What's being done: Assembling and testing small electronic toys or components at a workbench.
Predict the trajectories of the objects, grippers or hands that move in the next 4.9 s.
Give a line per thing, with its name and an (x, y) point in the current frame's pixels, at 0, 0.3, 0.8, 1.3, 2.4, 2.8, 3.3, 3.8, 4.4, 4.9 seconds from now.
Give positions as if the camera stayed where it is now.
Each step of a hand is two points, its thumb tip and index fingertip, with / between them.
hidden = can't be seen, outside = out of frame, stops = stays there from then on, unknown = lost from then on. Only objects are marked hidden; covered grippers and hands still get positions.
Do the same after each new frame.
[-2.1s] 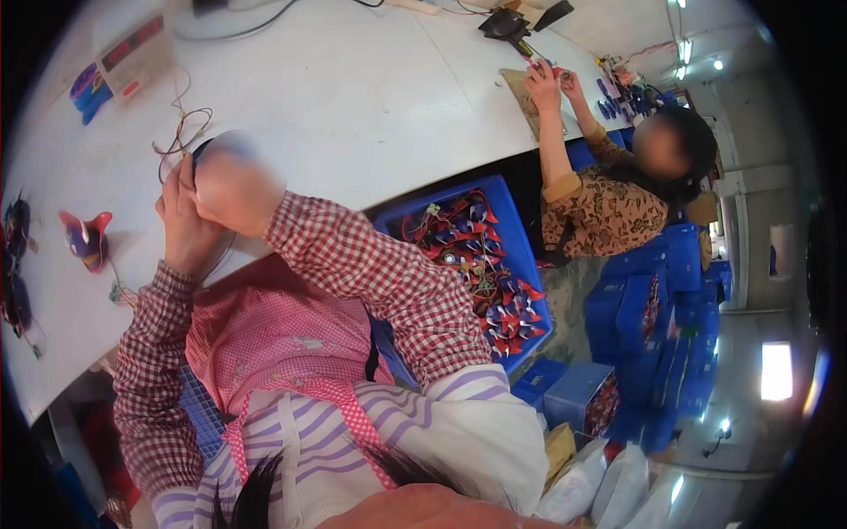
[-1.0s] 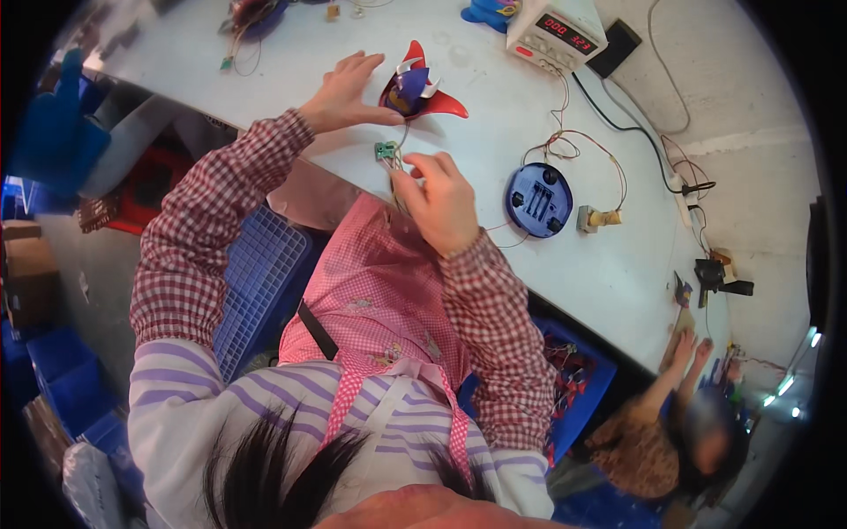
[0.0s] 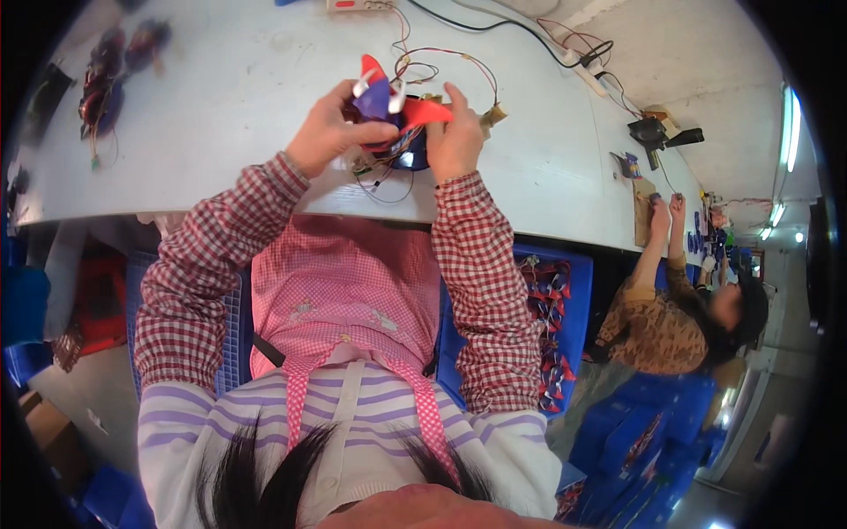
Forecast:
round blue toy base: (408, 145) (411, 152) (373, 163) (238, 130) (104, 108) stops
purple and red horned toy head with wires: (381, 102) (414, 116) (365, 125) (208, 97) (95, 91) (106, 94) (106, 94) (106, 94) (106, 94) hidden
left hand: (394, 130)/(382, 95) (401, 145)/(392, 104) (366, 157)/(350, 126) (228, 105)/(218, 99) (89, 121)/(88, 117) (345, 191)/(357, 164) (410, 121)/(417, 102) (397, 114)/(397, 93) (388, 127)/(391, 108) (385, 139)/(390, 122)
right hand: (428, 114)/(440, 93) (435, 131)/(447, 108) (394, 127)/(405, 107) (323, 133)/(327, 122) (528, 323)/(423, 275) (600, 412)/(573, 417) (574, 420)/(532, 410) (618, 396)/(583, 380) (603, 278)/(569, 229) (514, 182)/(511, 171)

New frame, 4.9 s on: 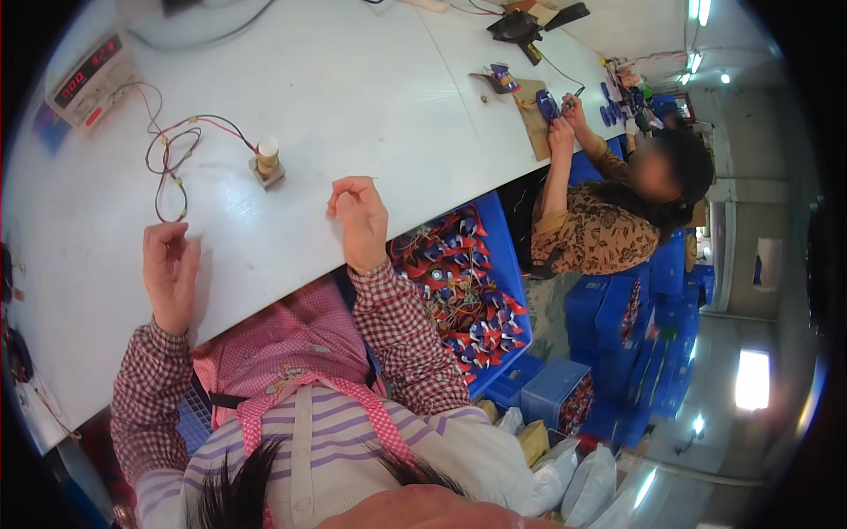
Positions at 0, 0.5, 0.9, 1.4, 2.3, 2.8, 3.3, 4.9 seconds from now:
left hand: (192, 247)/(186, 227) (206, 250)/(198, 230) (211, 252)/(205, 234) (213, 255)/(208, 239) unknown

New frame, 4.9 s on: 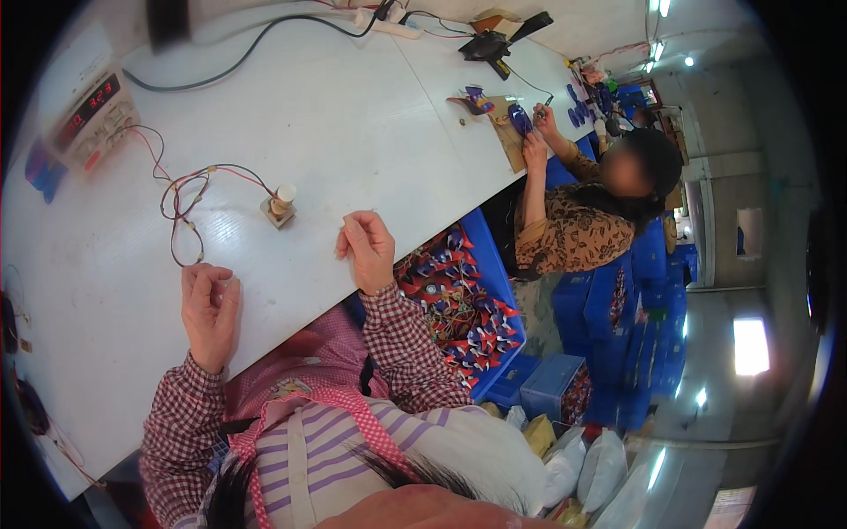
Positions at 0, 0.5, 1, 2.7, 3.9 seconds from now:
left hand: (234, 286)/(229, 277) (239, 285)/(234, 275) (240, 282)/(236, 273) (238, 274)/(234, 267) outside

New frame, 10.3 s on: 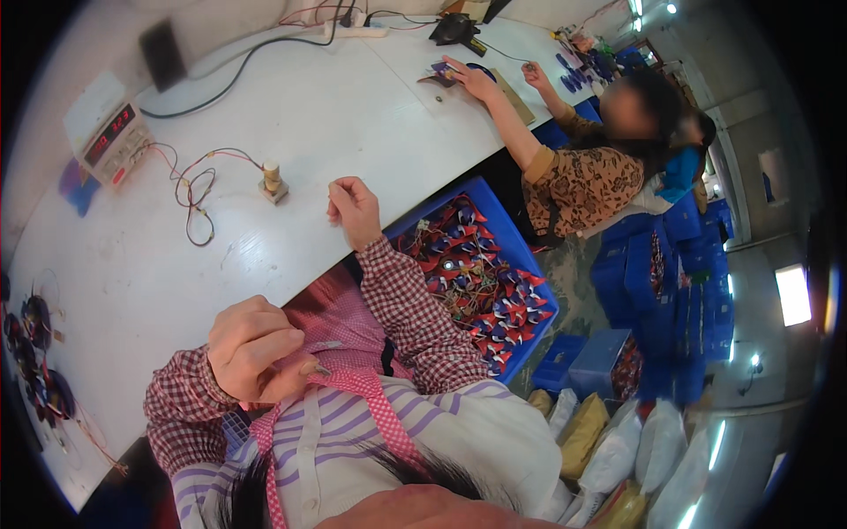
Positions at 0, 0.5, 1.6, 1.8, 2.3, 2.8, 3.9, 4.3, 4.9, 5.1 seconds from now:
round blue toy base: (479, 73) (479, 73) (479, 73) (479, 73) (479, 73) (479, 73) (369, 83) (394, 82) (394, 194) (306, 275)
purple and red horned toy head with wires: (442, 74) (442, 74) (442, 74) (442, 74) (442, 74) (428, 143) (406, 160) (411, 191) (215, 411) (151, 395)
left hand: (318, 357)/(301, 338) (302, 336)/(295, 322) (338, 307)/(336, 297) (355, 282)/(352, 270) (416, 142)/(413, 105) (423, 153)/(422, 135) (410, 184)/(406, 156) (406, 212)/(403, 179) (212, 411)/(197, 355) (147, 401)/(136, 363)
right hand: (337, 188)/(334, 189) (328, 190)/(324, 190) (332, 194)/(329, 193) (354, 211)/(350, 206) (459, 130)/(456, 126) (390, 71)/(400, 68) (386, 75)/(394, 81) (407, 63)/(410, 62) (396, 152)/(391, 138) (324, 256)/(317, 244)

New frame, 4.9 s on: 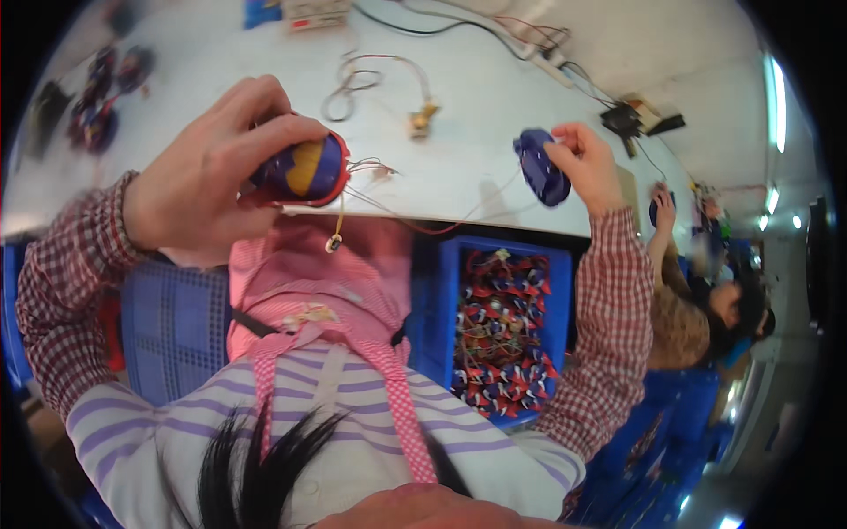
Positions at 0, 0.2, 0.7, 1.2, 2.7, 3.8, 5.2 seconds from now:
wired battery test plug with white cap: (422, 120) (422, 120) (422, 120) (422, 120) (377, 158) (371, 169) (371, 169)
round blue toy base: (543, 167) (438, 172) (397, 164) (380, 167) (371, 163) (367, 169) (367, 169)
purple and red horned toy head with wires: (302, 168) (211, 153) (209, 99) (221, 97) stops
left hand: (263, 201)/(319, 131) (191, 168)/(223, 124) (200, 109)/(218, 96) (236, 124)/(248, 95) (343, 146)/(343, 137) (246, 208)/(247, 199) (307, 244)/(309, 234)
right hand: (550, 149)/(551, 138) (445, 182)/(447, 170) (361, 167)/(362, 155) (439, 137)/(467, 117) (366, 160)/(374, 149) (394, 120)/(378, 106) (390, 106)/(386, 99)

